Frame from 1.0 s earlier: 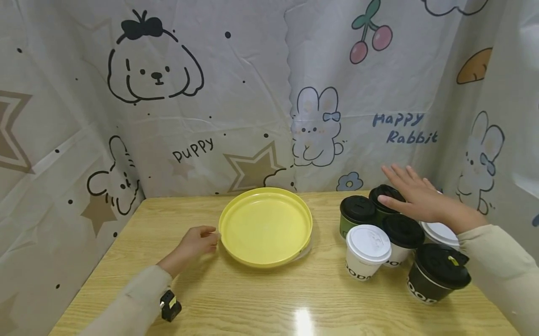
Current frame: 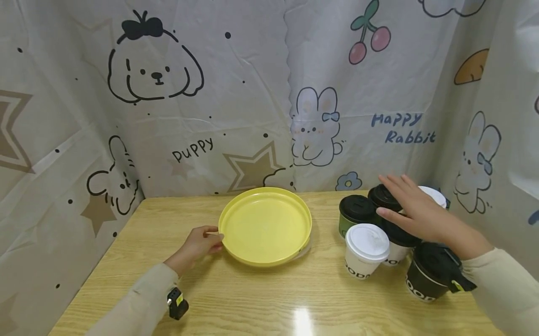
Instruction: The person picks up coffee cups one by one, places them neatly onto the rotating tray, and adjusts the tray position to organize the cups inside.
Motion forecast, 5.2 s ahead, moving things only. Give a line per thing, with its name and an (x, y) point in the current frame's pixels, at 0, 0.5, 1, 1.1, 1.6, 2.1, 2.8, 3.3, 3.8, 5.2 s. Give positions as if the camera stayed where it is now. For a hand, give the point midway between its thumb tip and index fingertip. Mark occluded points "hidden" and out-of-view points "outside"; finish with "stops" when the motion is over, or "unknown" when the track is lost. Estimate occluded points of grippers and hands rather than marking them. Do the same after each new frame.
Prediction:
black coffee cup with black lid: (434, 273) (434, 273) (434, 273) (434, 273) (436, 271) (436, 271) (459, 265) (432, 208) (333, 194) (259, 234)
right hand: (369, 193) (414, 232) (444, 262) (442, 262) (428, 266) (426, 266) (440, 255) (418, 213) (326, 198) (256, 231)

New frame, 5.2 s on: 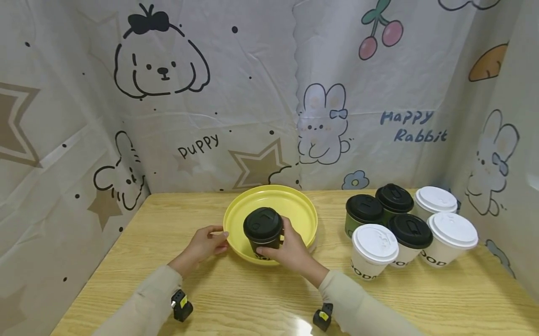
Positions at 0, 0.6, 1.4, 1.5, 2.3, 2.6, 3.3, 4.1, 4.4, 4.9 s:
black coffee cup with black lid: (264, 232) (264, 233) (264, 233) (264, 233) (264, 233) (264, 233) (264, 233) (263, 233) (254, 231) (244, 225)
left hand: (222, 229) (222, 229) (222, 228) (222, 228) (222, 228) (222, 228) (224, 241) (245, 257) (234, 251) (223, 238)
right hand: (261, 230) (261, 230) (261, 230) (263, 230) (309, 221) (319, 224) (324, 229) stops

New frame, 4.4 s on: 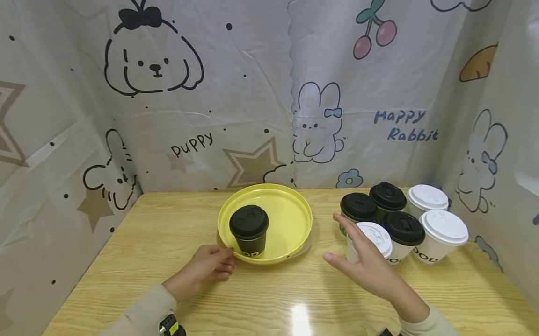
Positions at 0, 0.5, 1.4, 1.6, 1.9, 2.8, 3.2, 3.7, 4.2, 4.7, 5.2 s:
black coffee cup with black lid: (249, 231) (239, 225) (239, 224) (239, 224) (237, 222) (233, 215) stops
left hand: (229, 251) (218, 238) (241, 260) (242, 259) (237, 256) (224, 247) stops

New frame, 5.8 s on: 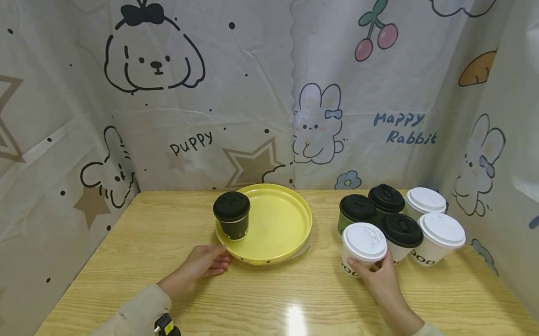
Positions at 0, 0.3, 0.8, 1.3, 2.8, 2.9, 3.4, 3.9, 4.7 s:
white coffee cup with white lid: (363, 249) (364, 250) (345, 227) (298, 218) (259, 231) stops
right hand: (356, 246) (356, 246) (336, 225) (291, 216) (256, 231) (255, 230) (256, 231) (256, 231) (292, 222)

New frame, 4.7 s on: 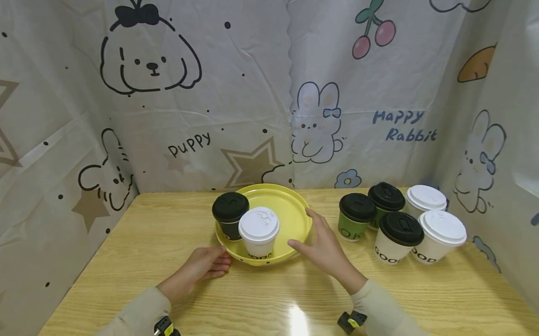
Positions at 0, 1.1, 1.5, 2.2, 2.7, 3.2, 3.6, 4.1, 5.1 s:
black coffee cup with black lid: (231, 215) (231, 215) (231, 215) (230, 212) (232, 198) (237, 192) stops
white coffee cup with white lid: (259, 232) (259, 232) (259, 232) (256, 232) (241, 229) (236, 223) stops
left hand: (224, 249) (223, 249) (241, 261) (247, 261) (227, 252) (218, 243) (218, 245) (236, 257) (235, 254)
right hand: (292, 222) (328, 234) unknown

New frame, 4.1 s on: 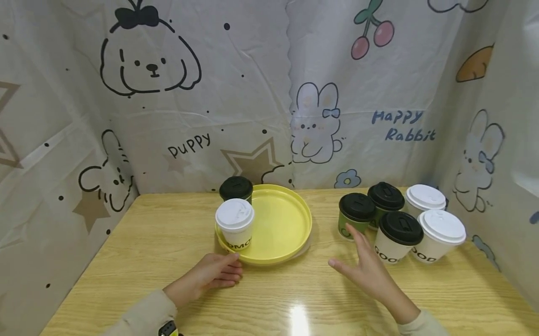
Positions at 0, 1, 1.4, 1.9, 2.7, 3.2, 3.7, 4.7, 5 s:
white coffee cup with black lid: (398, 237) (398, 237) (398, 237) (398, 237) (398, 238) (398, 238) (397, 237) (351, 221) (311, 221)
right hand: (329, 237) (330, 238) (342, 234) (396, 238) (391, 236) (387, 232) (386, 229) (341, 217) (304, 217)

